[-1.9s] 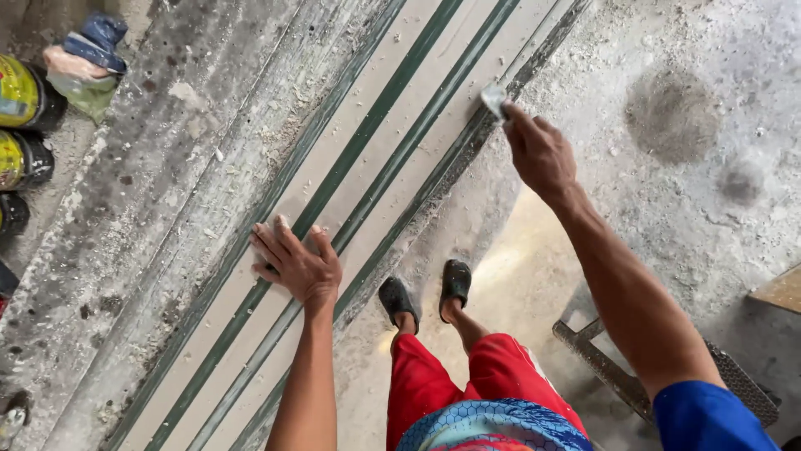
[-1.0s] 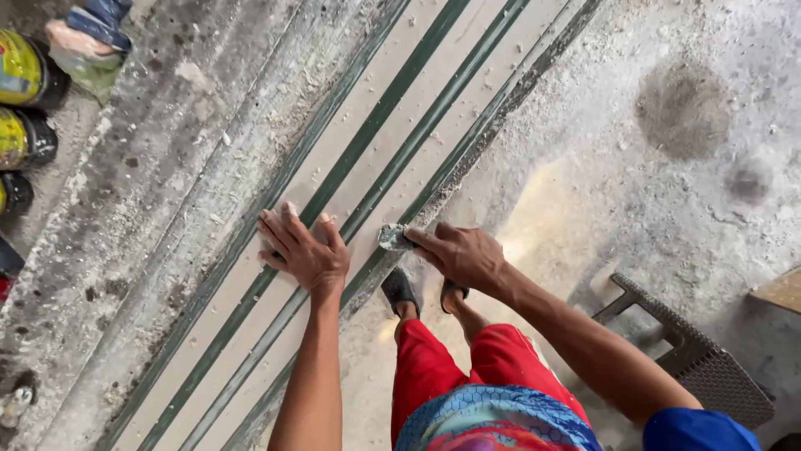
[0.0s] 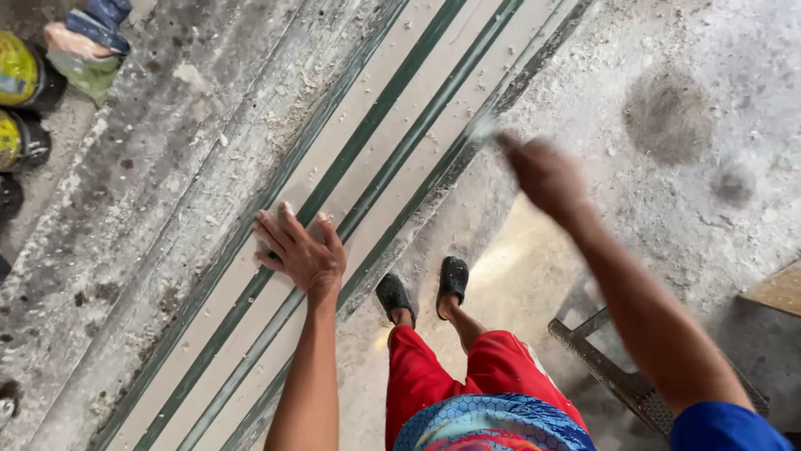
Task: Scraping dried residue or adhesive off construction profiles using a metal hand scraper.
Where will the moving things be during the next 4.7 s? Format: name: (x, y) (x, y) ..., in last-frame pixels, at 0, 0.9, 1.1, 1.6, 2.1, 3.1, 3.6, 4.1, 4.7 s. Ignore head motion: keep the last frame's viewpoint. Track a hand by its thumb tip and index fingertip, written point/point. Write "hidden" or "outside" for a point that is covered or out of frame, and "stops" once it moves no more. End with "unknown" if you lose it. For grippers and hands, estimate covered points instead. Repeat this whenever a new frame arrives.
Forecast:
metal hand scraper with red handle: (492, 134) (523, 103) (406, 238) (466, 188) (509, 94) (419, 225) (442, 211) (451, 198) (458, 166)
left hand: (322, 214)/(285, 206) (324, 214)/(287, 204) (322, 209)/(284, 199) (323, 204)/(285, 195) (323, 200)/(285, 191) (327, 225)/(290, 213) (328, 241)/(295, 233) (324, 240)/(292, 238) (361, 189)/(328, 197)
right hand: (495, 155)/(485, 147) (519, 133)/(512, 113) (442, 231)/(421, 218) (458, 193)/(462, 182) (504, 109)/(487, 116) (449, 221)/(441, 222) (473, 209)/(454, 196) (489, 197)/(461, 182) (489, 169)/(469, 155)

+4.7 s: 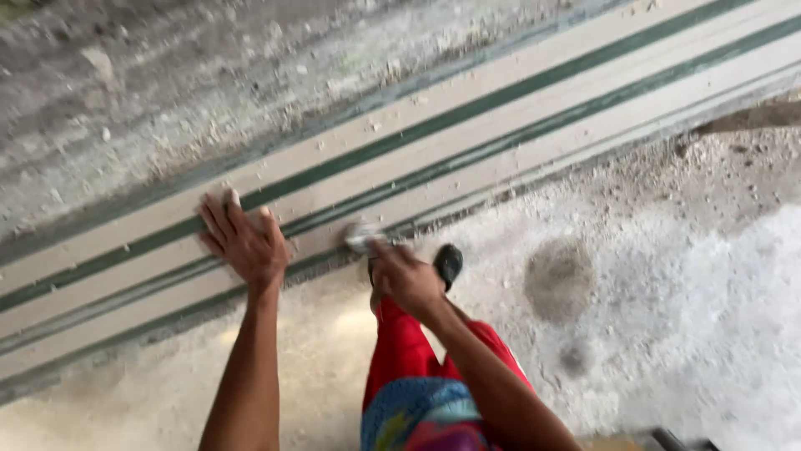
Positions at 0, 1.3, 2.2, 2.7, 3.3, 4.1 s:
metal hand scraper with red handle: (367, 239) (557, 160) (479, 193) (470, 201) (565, 174) (418, 232)
right hand: (391, 257)/(381, 236) (535, 186)/(536, 162) (481, 219)/(471, 199) (482, 225)/(472, 207) (543, 203)/(539, 188) (444, 251)/(437, 233)

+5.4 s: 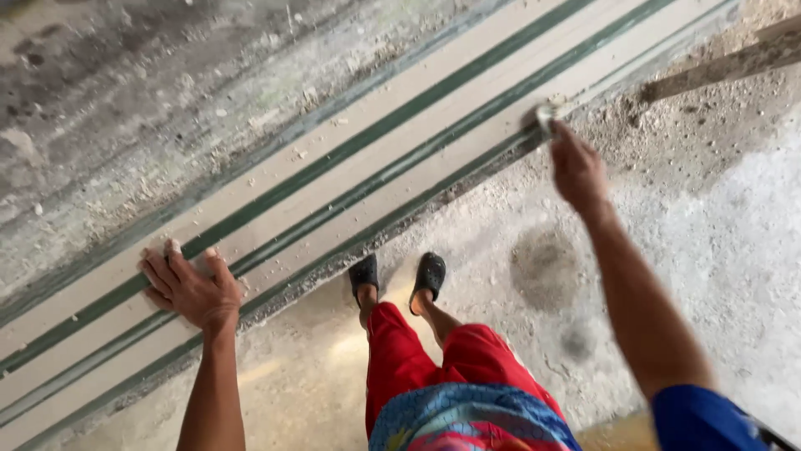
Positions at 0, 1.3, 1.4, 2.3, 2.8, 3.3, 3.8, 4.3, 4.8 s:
metal hand scraper with red handle: (548, 120) (466, 192) (449, 200) (433, 233) (418, 223) (440, 208) (566, 128) (294, 331) (409, 237)
right hand: (549, 137)/(540, 120) (516, 201)/(504, 179) (472, 211)/(460, 194) (427, 249)/(422, 237) (410, 231)/(415, 222) (432, 215)/(431, 211) (555, 142)/(539, 141) (302, 349)/(293, 328) (406, 249)/(413, 236)

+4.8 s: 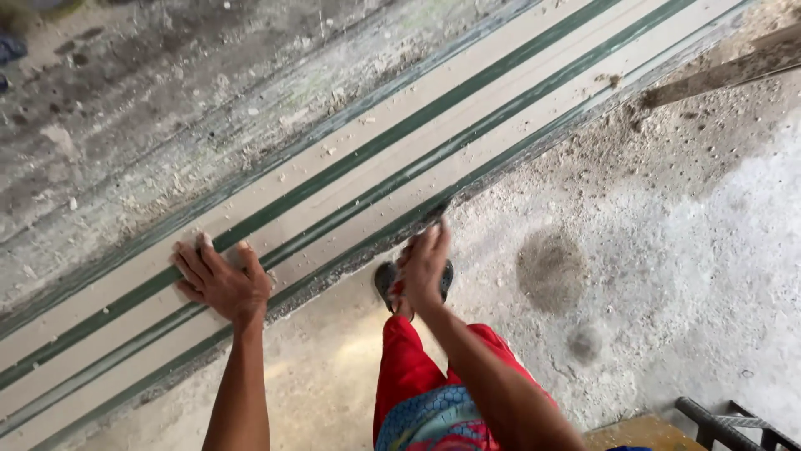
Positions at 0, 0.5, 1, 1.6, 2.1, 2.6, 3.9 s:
metal hand scraper with red handle: (436, 218) (540, 148) (461, 185) (506, 172) (501, 175) (508, 178) (617, 102)
left hand: (244, 237)/(204, 232) (240, 237)/(201, 230) (258, 194)/(228, 192) (466, 113)/(437, 92) (463, 111)/(431, 96) (461, 116)/(427, 102) (461, 109)/(425, 97)
right hand: (433, 229)/(439, 218) (533, 158)/(526, 158) (480, 207)/(475, 184) (524, 189)/(516, 173) (520, 187)/(518, 164) (528, 190)/(520, 171) (606, 130)/(603, 115)

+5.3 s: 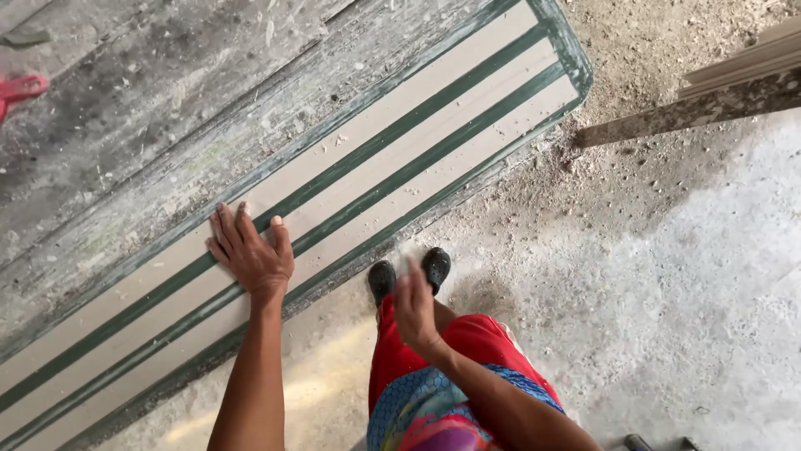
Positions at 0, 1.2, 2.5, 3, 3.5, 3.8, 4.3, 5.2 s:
metal hand scraper with red handle: (411, 257) (532, 159) (468, 202) (485, 181) (526, 151) (537, 157) (569, 148) (586, 143)
right hand: (405, 276)/(407, 254) (525, 170)/(515, 164) (495, 217)/(483, 201) (509, 197)/(493, 179) (552, 184)/(563, 169) (546, 175)/(540, 155) (569, 164)/(570, 142) (577, 157)/(580, 141)

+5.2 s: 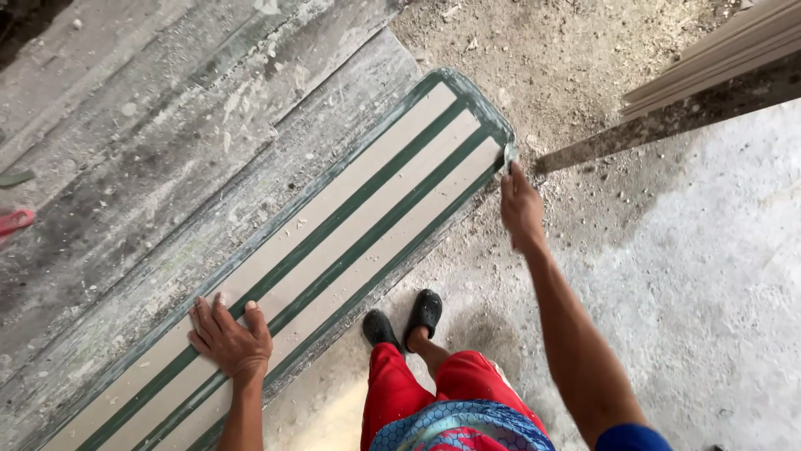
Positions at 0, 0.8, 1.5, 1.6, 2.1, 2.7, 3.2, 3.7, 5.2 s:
metal hand scraper with red handle: (509, 160) (499, 162) (496, 185) (505, 192) (495, 197) (482, 187) (483, 177) (449, 156) (614, 163)
left hand: (248, 305)/(217, 296) (251, 311)/(218, 302) (276, 321)/(250, 327) (285, 318)/(258, 332) (290, 328)/(260, 342) (294, 340)/(266, 353) (299, 338)/(272, 349) (301, 345)/(274, 355) (592, 244)/(578, 229)
right hand: (505, 176)/(505, 160) (507, 169)/(503, 165) (502, 190)/(493, 175) (511, 210)/(502, 190) (510, 211)/(499, 200) (495, 200)/(486, 182) (492, 193)/(490, 178) (465, 165)/(463, 161) (608, 187)/(610, 166)

